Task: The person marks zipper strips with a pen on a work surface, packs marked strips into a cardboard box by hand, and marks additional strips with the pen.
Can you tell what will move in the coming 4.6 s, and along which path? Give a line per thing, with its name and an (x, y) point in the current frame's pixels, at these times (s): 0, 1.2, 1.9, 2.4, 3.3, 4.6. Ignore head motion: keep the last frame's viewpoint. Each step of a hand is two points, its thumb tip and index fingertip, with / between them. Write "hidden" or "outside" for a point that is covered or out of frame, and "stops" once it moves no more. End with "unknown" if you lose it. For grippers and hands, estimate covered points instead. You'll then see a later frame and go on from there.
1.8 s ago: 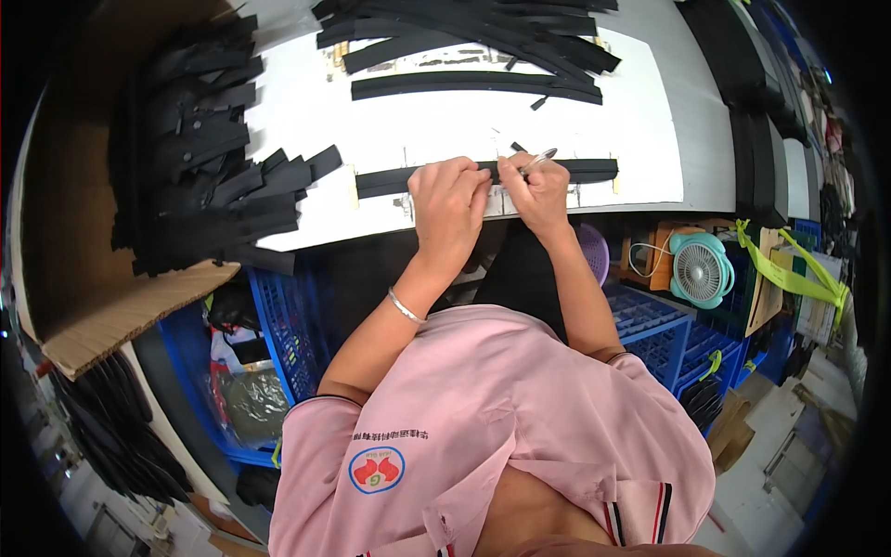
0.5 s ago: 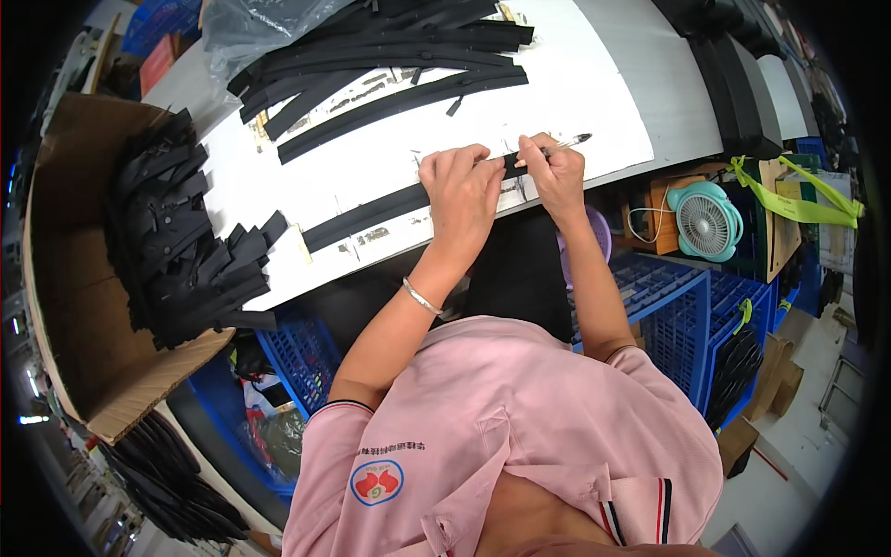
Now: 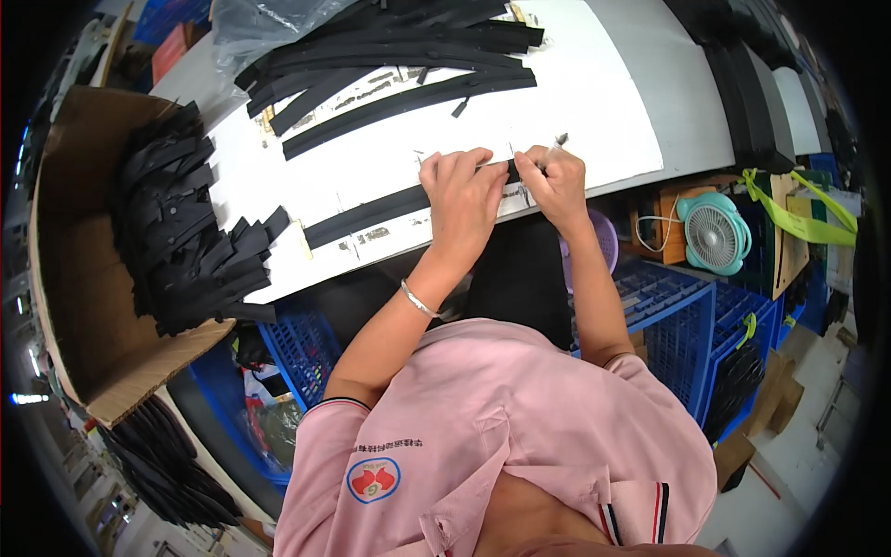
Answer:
marking pen: (548, 153) (573, 159) (570, 145) (554, 186) (561, 228) (375, 204)
black zipper strip: (445, 191) (392, 95) stops
black zipper strip: hidden hidden (182, 271) (375, 209) (425, 192) (414, 200)
left hand: (501, 179)/(503, 167) (249, 322)/(231, 287) (230, 251)/(227, 239) (455, 195)/(459, 173) (370, 254)/(336, 224) (368, 256)/(331, 227)
right hand: (518, 153)/(525, 169) (538, 145)/(532, 164) (537, 136)/(530, 148) (533, 173)/(536, 150) (552, 184)/(554, 163) (340, 209)/(346, 208)

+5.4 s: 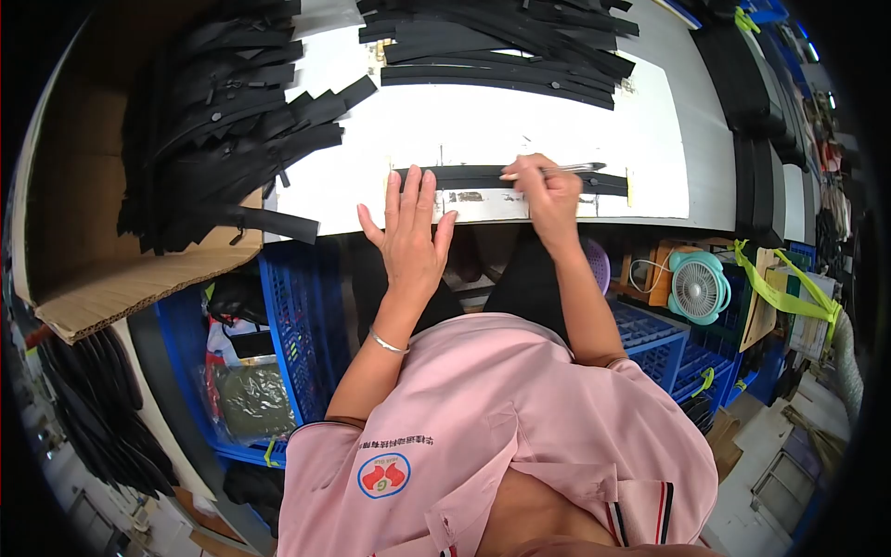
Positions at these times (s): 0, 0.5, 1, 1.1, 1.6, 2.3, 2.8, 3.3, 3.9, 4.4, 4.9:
marking pen: (557, 170) (564, 169) (571, 172) (567, 172) (611, 179) (630, 173) (633, 179) (624, 180) (650, 193) (643, 188) (638, 182)
black zipper strip: (510, 177) (513, 176) (515, 176) (515, 176) (520, 176) (529, 180) (526, 182) (520, 182) (513, 154) (510, 100) (510, 100)
left hand: (450, 216)/(430, 175) (472, 214)/(457, 170) (518, 211)/(515, 182) (518, 211)/(515, 182) (518, 211)/(518, 182) (596, 187)/(595, 177) (593, 189)/(592, 178) (591, 190)/(592, 180) (579, 183)/(582, 160) (425, 118)/(438, 91) (398, 112)/(396, 107)
right hand: (520, 158)/(506, 169) (538, 155)/(534, 168) (539, 161)/(534, 171) (537, 165)/(533, 176) (582, 168)/(571, 180) (612, 160)/(601, 165) (614, 162)/(606, 166) (605, 170)/(602, 182) (628, 173)/(618, 183) (621, 170)/(612, 176) (615, 165)/(610, 173)

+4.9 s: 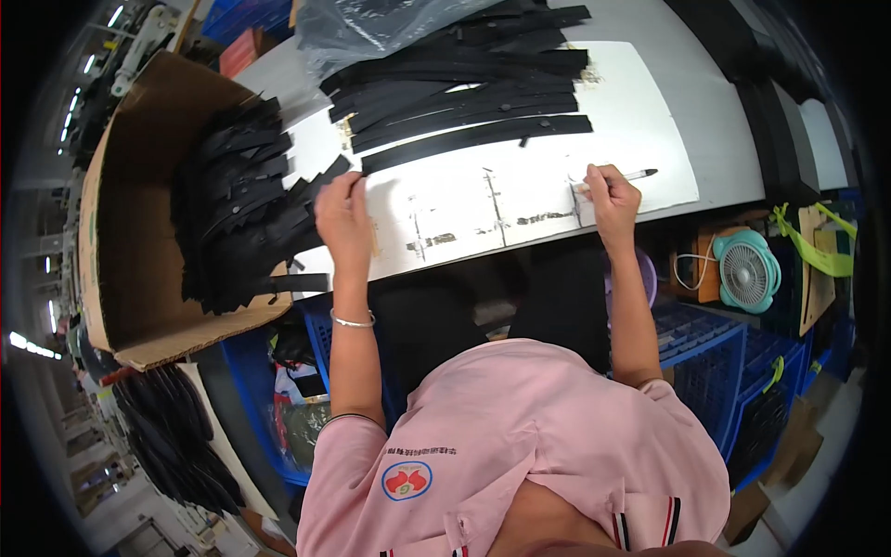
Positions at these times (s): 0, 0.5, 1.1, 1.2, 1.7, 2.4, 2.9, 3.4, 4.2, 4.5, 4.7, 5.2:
marking pen: (618, 178) (574, 255) (613, 241) (614, 241) (496, 214) (446, 208) (441, 215) (535, 183) (522, 190) (526, 194) (522, 197) (621, 171)
black zipper strip: (285, 227) (421, 218) (495, 204) stops
left hand: (360, 183)/(359, 178) (545, 199)/(544, 174) (438, 254)/(415, 223) (426, 257)/(403, 229) (425, 256)/(400, 229) (425, 257)/(400, 229) (426, 256)/(401, 228) (425, 256)/(401, 228) (480, 222)/(474, 213) stops
right hand: (587, 168)/(586, 177) (556, 213)/(560, 188) (601, 205)/(604, 183) (602, 205)/(604, 182) (445, 209)/(439, 207) (415, 212)/(421, 214) (414, 228)/(421, 231) (502, 184)/(505, 197) (493, 187)/(497, 191) (494, 197)/(499, 208) (491, 201)/(501, 212) (587, 165)/(577, 177)

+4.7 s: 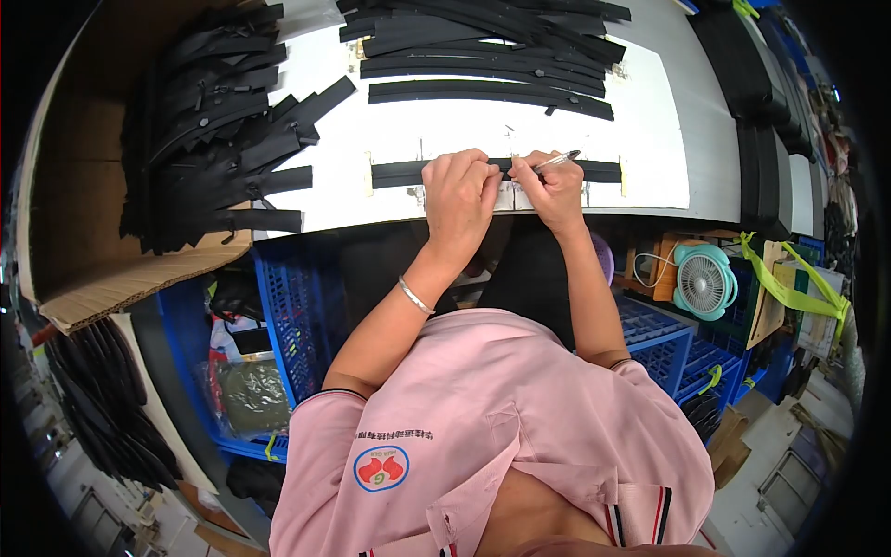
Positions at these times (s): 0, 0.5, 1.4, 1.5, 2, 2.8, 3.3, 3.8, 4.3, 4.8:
marking pen: (546, 164) (641, 165) (618, 169) (616, 170) (643, 186) (598, 161) (564, 145) (592, 128) (555, 227) (597, 225)
black zipper strip: (497, 170) (498, 168) (502, 172) (501, 172) (497, 168) (501, 75) stops
black zipper strip: hidden hidden hidden hidden hidden hidden (243, 140) (379, 173) (450, 170) (508, 151)
left hand: (495, 177)/(492, 171) (499, 177)/(498, 172) (581, 178)/(582, 171) (580, 179)/(582, 172) (572, 182)/(581, 164) (436, 110)/(420, 84) (337, 94)/(331, 90) (500, 156)/(499, 151) (558, 151)/(561, 142) (538, 178)/(547, 161)
right hand: (514, 160)/(518, 174) (611, 150)/(597, 159) (594, 158)/(590, 170) (594, 160)/(591, 174) (614, 180)/(602, 191) (730, 473)/(742, 490) (551, 135)/(541, 163) (577, 111)/(549, 118) (548, 199)/(557, 174) (593, 197)/(611, 177)

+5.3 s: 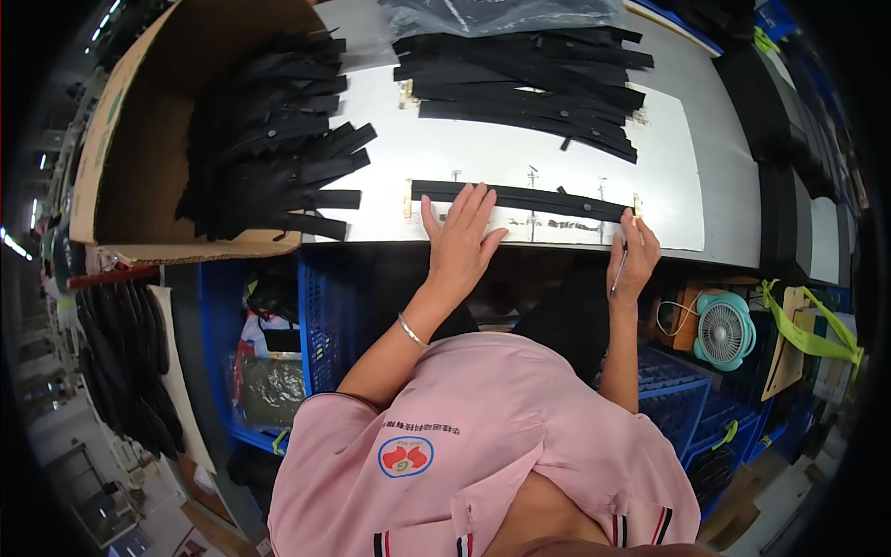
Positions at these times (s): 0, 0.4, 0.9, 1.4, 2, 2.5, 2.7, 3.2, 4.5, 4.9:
marking pen: (620, 267) (625, 272) (627, 262) (519, 196) (492, 188) (491, 192) (486, 197) (566, 190) (562, 197) (609, 204)
left hand: (498, 230)/(489, 193) (468, 238)/(446, 196) (462, 244)/(439, 204) (462, 242)/(443, 205) (463, 242)/(443, 205) (464, 241)/(444, 204) (464, 242)/(445, 204) (465, 242)/(444, 205) (521, 214)/(520, 205) (521, 213)/(521, 206)
right hand: (618, 235)/(626, 216) (623, 236)/(628, 214) (624, 229)/(630, 209) (478, 186)/(470, 184) (460, 187)/(462, 192) (459, 194)/(459, 198) (455, 196)/(458, 205) (533, 182)/(527, 188) (536, 196)/(543, 212) (582, 195)/(574, 206)

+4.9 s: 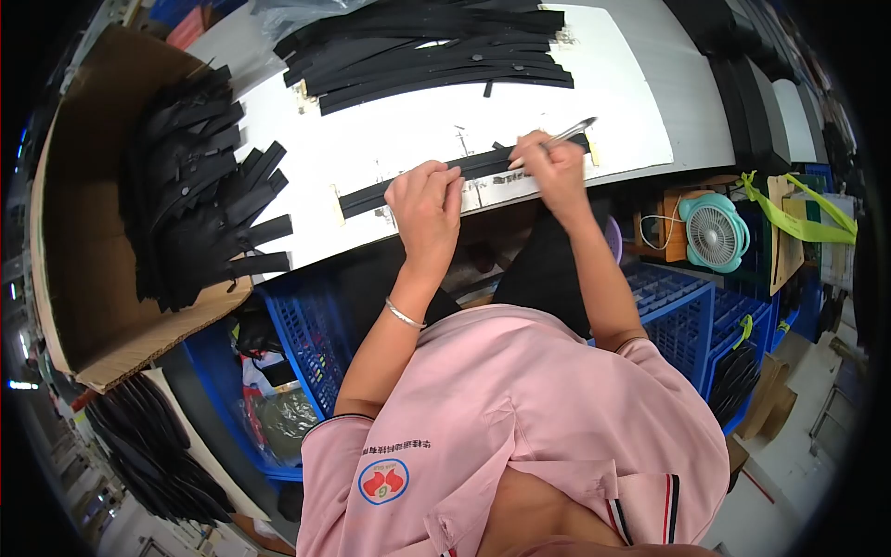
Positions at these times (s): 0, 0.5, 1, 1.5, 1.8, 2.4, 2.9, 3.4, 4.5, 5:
marking pen: (554, 142) (586, 129) (578, 132) (575, 133) (605, 139) (607, 133) (598, 132) (582, 135) (589, 194) (568, 195)
black zipper strip: (464, 167) (474, 168) (472, 166) (467, 166) (460, 166) (449, 98) stops
black zipper strip: hidden hidden hidden hidden hidden hidden (214, 248) (403, 178) (454, 166) (449, 172)
left hand: (459, 180)/(455, 174) (537, 164)/(538, 149) (540, 159)/(541, 147) (540, 159)/(543, 148) (529, 178)/(523, 146) (357, 148)/(339, 128) (268, 190)/(259, 190) (486, 145)/(484, 143) (407, 222)/(385, 188) (407, 228)/(372, 194)
right hand: (520, 141)/(515, 155) (559, 121)/(552, 131) (553, 124)/(552, 132) (551, 134)/(553, 144) (575, 128)/(566, 140) (575, 123)/(565, 132) (568, 121)/(560, 128) (561, 132)/(564, 113) (570, 164)/(571, 140) (539, 158)/(534, 136)

